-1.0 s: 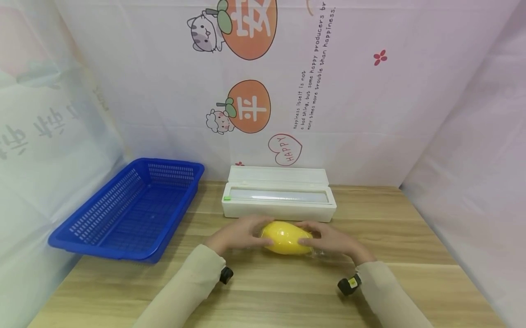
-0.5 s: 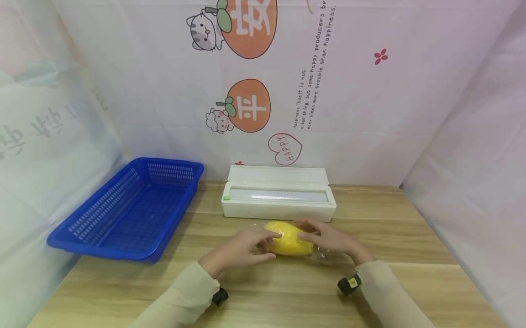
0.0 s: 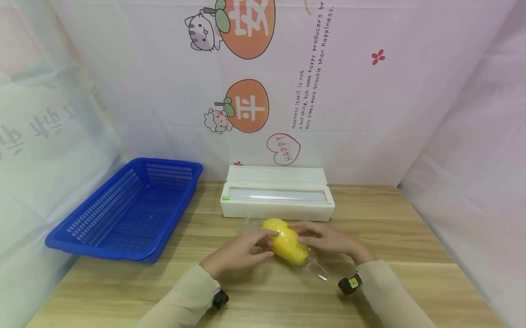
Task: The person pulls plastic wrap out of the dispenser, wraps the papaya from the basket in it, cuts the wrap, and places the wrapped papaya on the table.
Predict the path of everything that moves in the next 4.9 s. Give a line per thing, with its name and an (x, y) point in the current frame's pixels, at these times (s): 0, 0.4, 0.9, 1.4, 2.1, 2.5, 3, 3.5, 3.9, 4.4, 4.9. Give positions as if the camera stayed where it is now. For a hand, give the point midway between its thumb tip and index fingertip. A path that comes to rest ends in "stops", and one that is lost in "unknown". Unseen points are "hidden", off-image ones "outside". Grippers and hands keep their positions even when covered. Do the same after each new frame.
left hand: (281, 244) (280, 240) (280, 240) (280, 264) (288, 260) (288, 259) (285, 254) (285, 251) (284, 254) (288, 254) (288, 252)
right hand: (299, 234) (296, 237) (295, 237) (295, 236) (297, 236) (298, 238) (291, 248) (288, 242) (288, 241) (290, 239) (289, 236)

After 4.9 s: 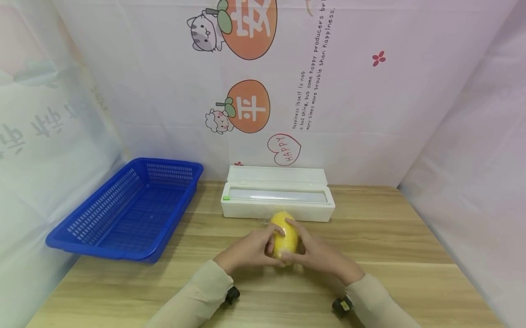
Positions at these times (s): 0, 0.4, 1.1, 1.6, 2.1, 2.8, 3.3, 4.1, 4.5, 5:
left hand: (289, 251) (289, 250) (288, 250) (289, 251) (284, 247) (284, 247) (285, 248) (279, 228) (283, 227) (285, 223)

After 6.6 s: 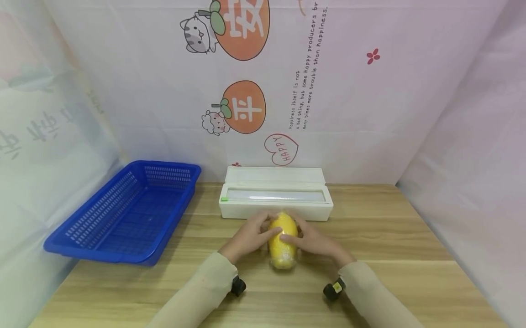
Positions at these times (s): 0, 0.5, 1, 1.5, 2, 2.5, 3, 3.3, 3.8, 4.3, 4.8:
left hand: (284, 223) (284, 224) (283, 228) (282, 237) (282, 237) (283, 237) (283, 236) (280, 237) (280, 234) (278, 236) (276, 237)
right hand: (289, 223) (285, 223) (285, 223) (289, 232) (286, 231) (286, 232) (292, 222) (301, 225) (297, 248) (291, 245) (294, 236)

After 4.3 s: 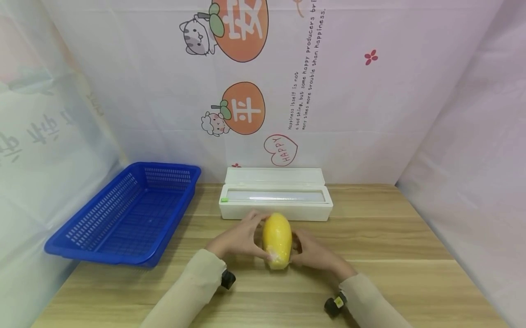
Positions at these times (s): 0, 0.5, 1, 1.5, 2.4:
right hand: (291, 245) (294, 236) (294, 231) stops

